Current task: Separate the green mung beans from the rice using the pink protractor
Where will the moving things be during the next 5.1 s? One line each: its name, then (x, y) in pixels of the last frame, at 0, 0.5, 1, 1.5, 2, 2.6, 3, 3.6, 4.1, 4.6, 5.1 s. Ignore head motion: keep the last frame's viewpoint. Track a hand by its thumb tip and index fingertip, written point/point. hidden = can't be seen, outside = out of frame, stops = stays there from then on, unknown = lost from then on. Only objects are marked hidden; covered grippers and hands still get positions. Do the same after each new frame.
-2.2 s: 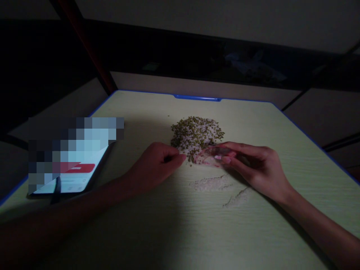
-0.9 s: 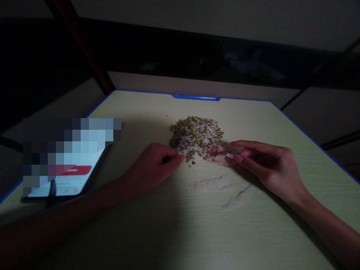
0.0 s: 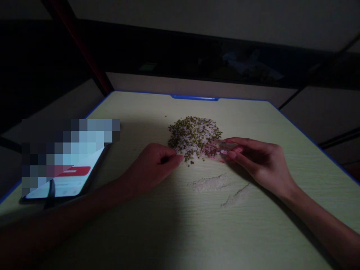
pink transparent protractor: (217, 151) (220, 161) (222, 154) (221, 153) (215, 156) (215, 155) (217, 150) (209, 154) (218, 155) (220, 154) (222, 152)
right hand: (228, 155)/(222, 144) (233, 163)/(227, 151) (234, 158)/(228, 146) (231, 157)/(226, 146) (226, 161)/(219, 149) (227, 159)/(221, 147) (225, 155)/(220, 143) (220, 155)/(213, 144) (229, 157)/(223, 146) (231, 158)/(227, 145) (232, 155)/(228, 143)

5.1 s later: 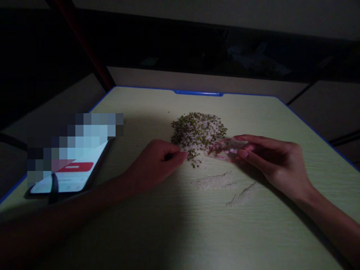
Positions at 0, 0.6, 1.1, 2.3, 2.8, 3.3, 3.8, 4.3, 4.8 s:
pink transparent protractor: (227, 149) (227, 147) (221, 147) (218, 159) (217, 160) (217, 160) (218, 153) (215, 150) (213, 150)
right hand: (238, 152)/(233, 139) (235, 150)/(231, 140) (231, 151)/(225, 140) (230, 161)/(221, 148) (230, 160)/(221, 148) (229, 161)/(221, 148) (229, 155)/(221, 144) (225, 151)/(218, 141) (223, 152)/(216, 142)

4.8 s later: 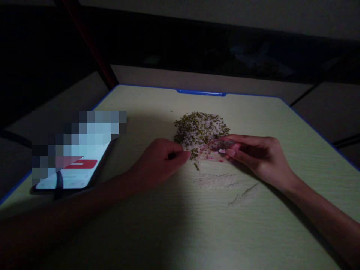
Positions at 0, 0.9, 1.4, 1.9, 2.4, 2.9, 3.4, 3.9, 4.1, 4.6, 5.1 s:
pink transparent protractor: (215, 150) (217, 164) (218, 154) (218, 155) (211, 151) (212, 156) (216, 165) (212, 163) (216, 157) (214, 156) (219, 151)
right hand: (226, 151)/(218, 141) (230, 165)/(221, 153) (229, 155)/(222, 145) (228, 156)/(220, 145) (222, 153)/(215, 142) (223, 158)/(215, 145) (228, 165)/(219, 153) (224, 166)/(216, 151) (228, 160)/(220, 148) (225, 160)/(217, 148) (228, 153)/(225, 140)

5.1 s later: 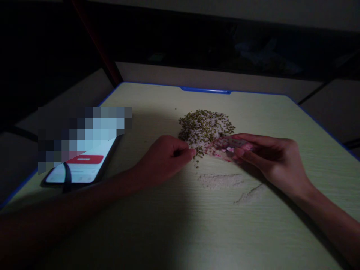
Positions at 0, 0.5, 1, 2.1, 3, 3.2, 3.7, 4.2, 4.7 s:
pink transparent protractor: (224, 149) (221, 153) (222, 154) (221, 157) (217, 154) (215, 156) (215, 161) (219, 153) (215, 156)
right hand: (234, 151)/(231, 138) (233, 156)/(226, 143) (236, 157)/(230, 143) (234, 160)/(226, 147) (229, 156)/(221, 144) (226, 158)/(218, 144) (226, 162)/(217, 148) (230, 156)/(226, 141) (230, 159)/(224, 145)

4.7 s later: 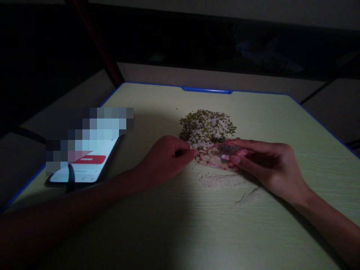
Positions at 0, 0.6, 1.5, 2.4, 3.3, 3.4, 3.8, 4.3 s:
pink transparent protractor: (217, 156) (226, 148) (217, 151) (212, 149) (211, 155) (209, 155) (210, 150) (207, 147)
left hand: (196, 151)/(177, 162) (195, 151)/(176, 162) (192, 143)/(175, 157) (184, 133)/(170, 150) stops
right hand: (231, 159)/(225, 145) (235, 153)/(232, 140) (227, 153)/(221, 141) (222, 152)/(215, 141) (223, 158)/(214, 145) (221, 158)/(213, 145) (221, 153)/(214, 141) (216, 150)/(211, 139)

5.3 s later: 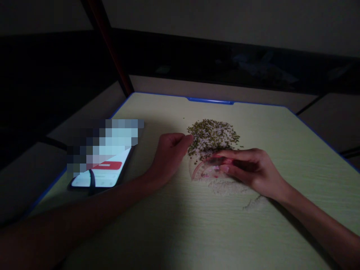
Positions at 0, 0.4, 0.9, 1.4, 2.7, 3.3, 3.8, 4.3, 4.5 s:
pink transparent protractor: (210, 169) (208, 161) (216, 153) (214, 148) (218, 158) (214, 153) (212, 153) (209, 154) (210, 157)
right hand: (220, 169)/(209, 157) (219, 161)/(210, 152) (225, 155)/(221, 146) (223, 151)/(217, 141) (230, 160)/(222, 151) (223, 156)/(218, 145) (222, 156)/(215, 145) (220, 156)/(212, 145) (221, 158)/(212, 148)

